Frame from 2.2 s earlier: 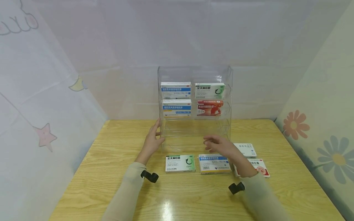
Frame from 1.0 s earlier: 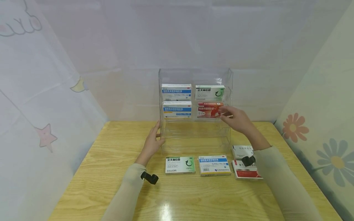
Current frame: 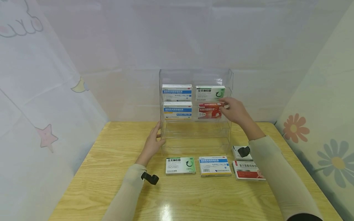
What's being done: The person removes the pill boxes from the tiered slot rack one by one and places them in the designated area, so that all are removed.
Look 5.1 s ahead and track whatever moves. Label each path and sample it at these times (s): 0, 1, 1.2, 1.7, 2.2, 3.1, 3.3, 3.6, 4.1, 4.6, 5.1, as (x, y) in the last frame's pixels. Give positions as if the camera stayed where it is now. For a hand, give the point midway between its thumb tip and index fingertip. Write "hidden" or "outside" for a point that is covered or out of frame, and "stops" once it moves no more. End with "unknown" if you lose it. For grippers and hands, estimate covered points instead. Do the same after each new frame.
red pill box: (211, 110) (210, 111) (210, 111) (211, 105) (214, 107) (216, 121) (216, 127) (213, 140) (202, 166) (193, 181) (185, 187)
right hand: (215, 104) (214, 107) (213, 107) (215, 100) (219, 106) (223, 119) (222, 126) (219, 138) (208, 160) (197, 174) (190, 179)

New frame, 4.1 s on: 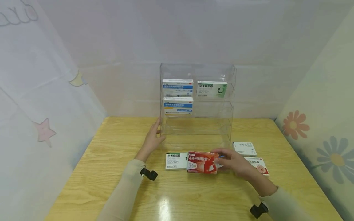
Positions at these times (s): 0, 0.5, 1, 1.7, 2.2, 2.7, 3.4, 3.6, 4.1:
red pill box: (202, 163) (193, 177) (185, 184) (181, 184) stops
right hand: (208, 156) (198, 170) (190, 175) (187, 176) (188, 176) (195, 162) (193, 126) (191, 118) (188, 106)

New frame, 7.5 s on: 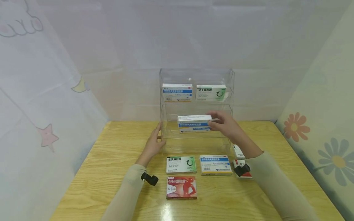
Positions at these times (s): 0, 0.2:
blue, white and yellow pill box: (195, 123) (199, 130)

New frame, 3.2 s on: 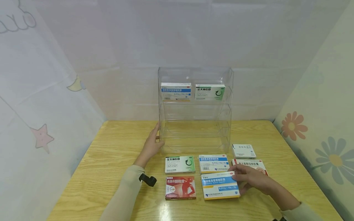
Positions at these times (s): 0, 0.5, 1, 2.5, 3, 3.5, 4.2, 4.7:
right hand: (225, 173) (225, 175) (225, 176) (227, 147) (224, 134) (225, 109) (220, 91) (218, 87)

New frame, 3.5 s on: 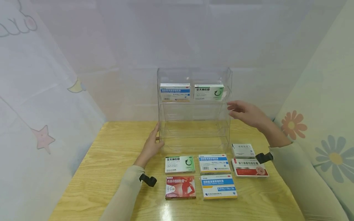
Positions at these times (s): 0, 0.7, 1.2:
right hand: (224, 109) (219, 91) (217, 87)

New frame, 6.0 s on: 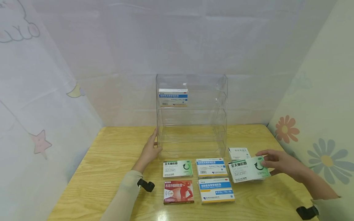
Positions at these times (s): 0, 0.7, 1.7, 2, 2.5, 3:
green and white pill box: (249, 169) (258, 183) (256, 192) stops
right hand: (255, 159) (263, 172) (262, 183) (265, 179) (253, 156) (233, 137)

